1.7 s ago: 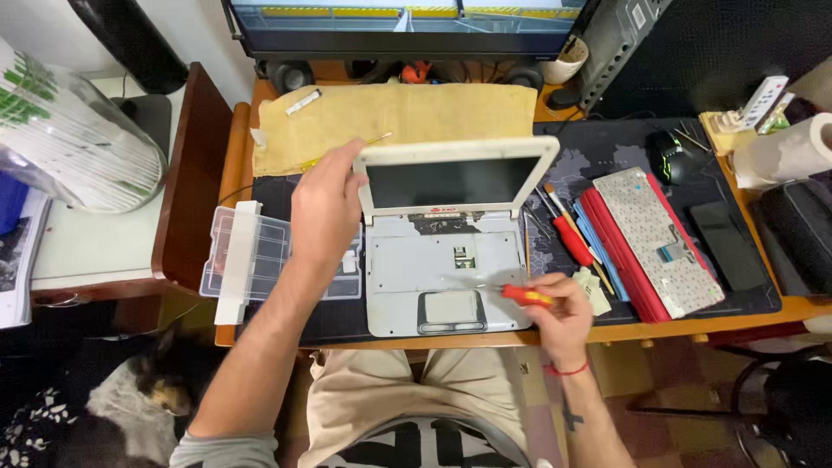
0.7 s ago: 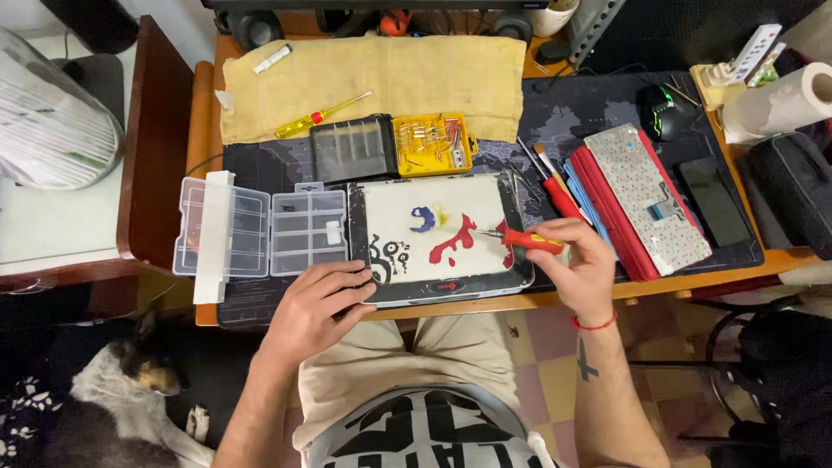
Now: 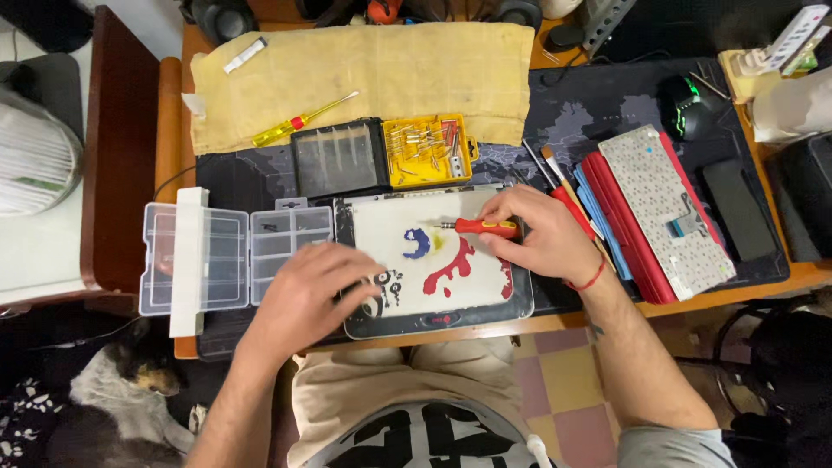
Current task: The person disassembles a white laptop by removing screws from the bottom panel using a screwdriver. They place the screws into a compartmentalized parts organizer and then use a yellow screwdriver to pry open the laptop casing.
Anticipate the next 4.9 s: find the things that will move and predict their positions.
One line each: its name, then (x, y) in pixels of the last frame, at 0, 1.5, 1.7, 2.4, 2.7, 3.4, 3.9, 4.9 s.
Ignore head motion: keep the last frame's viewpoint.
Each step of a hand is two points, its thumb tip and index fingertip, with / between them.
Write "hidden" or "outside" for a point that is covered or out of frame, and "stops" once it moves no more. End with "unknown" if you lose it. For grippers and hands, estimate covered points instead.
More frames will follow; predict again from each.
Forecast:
red and yellow bit screwdriver: (481, 227) (454, 213) (459, 208) (484, 202) (484, 203) (487, 194) (472, 205) (473, 205)
left hand: (380, 292)/(384, 276) (417, 207)/(420, 197) (389, 189)/(388, 182) (273, 267)/(274, 265) (275, 266)/(279, 267) (338, 212)/(362, 205) (401, 160)/(409, 169) (421, 166)/(414, 174)
right hand: (481, 235)/(493, 225) (454, 223)/(452, 209) (459, 221)/(458, 206) (485, 214)/(492, 199) (485, 215)/(492, 200) (486, 195)/(476, 181) (470, 207)/(464, 198) (473, 207)/(466, 198)

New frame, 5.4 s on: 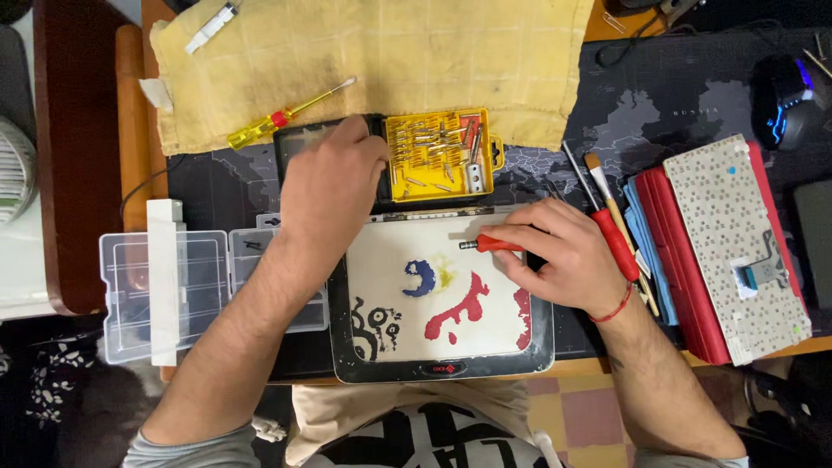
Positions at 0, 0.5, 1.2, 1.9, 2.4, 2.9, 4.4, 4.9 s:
red and yellow bit screwdriver: (494, 243) (494, 244) (495, 244) (494, 242) (500, 239) (493, 249) (496, 269) (513, 274)
left hand: (380, 158)/(378, 162) (392, 178)/(389, 162) (398, 181)/(398, 145) (400, 180)/(401, 158) (433, 210)/(436, 185) (459, 247)/(470, 195) (457, 268)/(458, 237) (463, 336)/(457, 198)
right hand: (493, 245)/(484, 236) (494, 245)/(483, 236) (494, 246)/(484, 235) (493, 246)/(485, 234) (496, 245)/(488, 231) (485, 258)/(484, 238) (479, 273)/(480, 258) (504, 276)/(499, 261)

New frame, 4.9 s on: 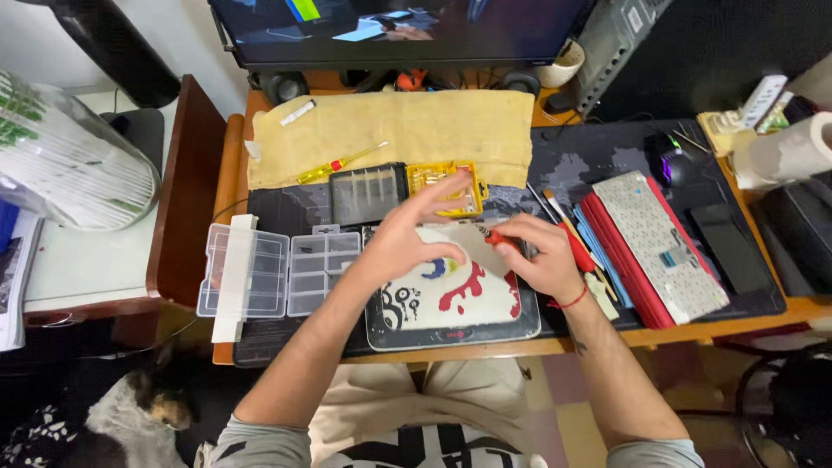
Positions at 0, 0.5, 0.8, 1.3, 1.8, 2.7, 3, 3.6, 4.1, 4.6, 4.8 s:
white laptop: (451, 286) (446, 282) (441, 281) (446, 278) (449, 279) (454, 233) (445, 226) stops
red and yellow bit screwdriver: (502, 241) (539, 291) (537, 324) (529, 353) (520, 348) (525, 343) (525, 343) (522, 327) (559, 286) (563, 261) (551, 249)
left hand: (472, 264)/(465, 170) (440, 352)/(445, 310) (442, 348)/(447, 306) (445, 334)/(443, 317) (447, 333)/(443, 317) (442, 132)/(436, 140) (436, 111)/(430, 119) (436, 116)/(439, 106) (435, 269)/(430, 274) (437, 291)/(453, 285) (442, 283)/(451, 279)
right hand: (496, 243)/(492, 233) (531, 291)/(528, 273) (527, 326)/(520, 309) (524, 355)/(521, 340) (517, 353)/(514, 340) (520, 342)/(516, 336) (521, 342)/(517, 337) (522, 331)/(518, 329) (547, 294)/(557, 269) (547, 273)/(573, 242) (537, 264)/(565, 231)

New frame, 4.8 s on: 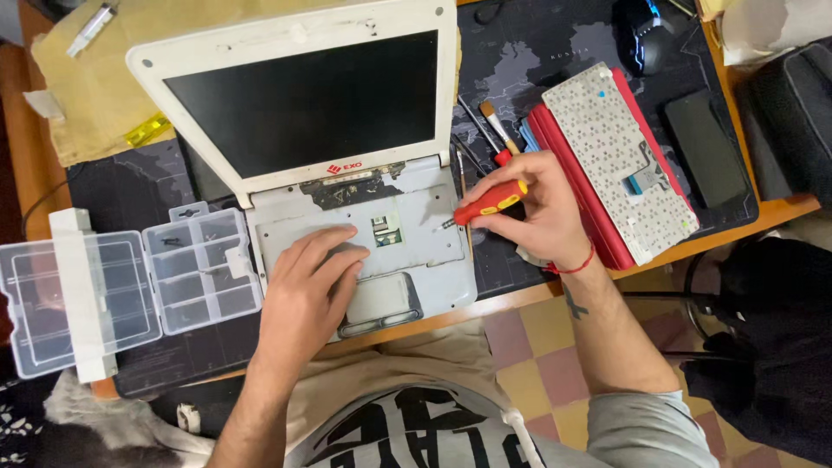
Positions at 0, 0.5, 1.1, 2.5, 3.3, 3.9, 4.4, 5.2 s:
red and yellow bit screwdriver: (487, 204) (481, 217) (469, 225) (459, 234) stops
right hand: (471, 224)/(504, 178) (465, 243)/(470, 176) (453, 247)/(450, 197) (464, 261)/(461, 249) (472, 242)/(448, 238) (461, 234)/(448, 226) (479, 230)/(447, 236) (472, 232)/(457, 243)

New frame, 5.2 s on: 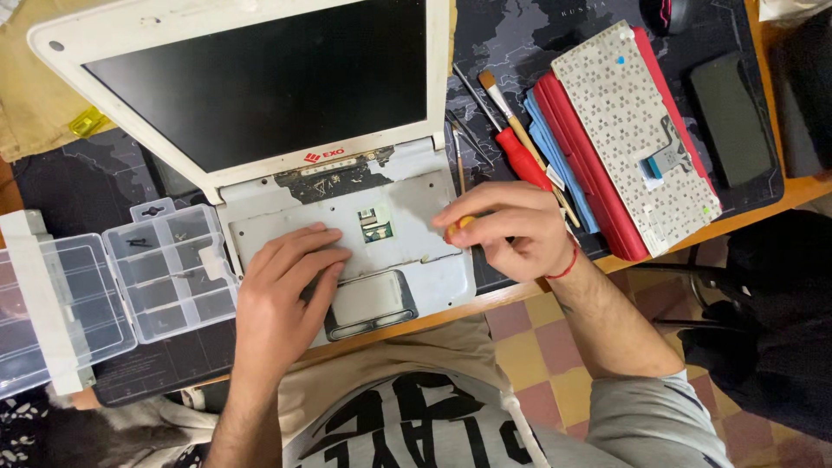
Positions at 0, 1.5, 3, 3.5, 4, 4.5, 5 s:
right hand: (470, 232)/(453, 245) (447, 246)/(447, 238) (452, 242)/(451, 240) (461, 241)/(445, 228) (457, 237)/(443, 223) (458, 236)/(447, 218) (459, 239)/(445, 225)

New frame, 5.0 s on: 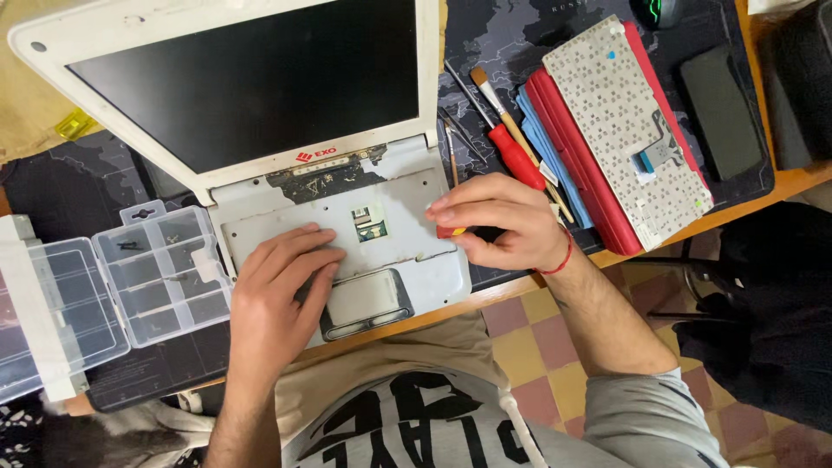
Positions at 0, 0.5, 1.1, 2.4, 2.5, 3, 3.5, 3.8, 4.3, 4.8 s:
red and yellow bit screwdriver: (450, 229) (447, 223) (436, 239) (440, 238) (441, 237) (436, 230) (437, 230) (443, 236) (437, 231) (437, 226)
right hand: (453, 237)/(438, 223) (437, 239)/(432, 205) (429, 251)/(420, 228) (441, 244)/(427, 235) (453, 235)/(427, 237) (461, 224)/(428, 233) (448, 254)/(424, 240) (458, 233)/(424, 239) (443, 235)/(421, 222) (446, 229)/(427, 216)

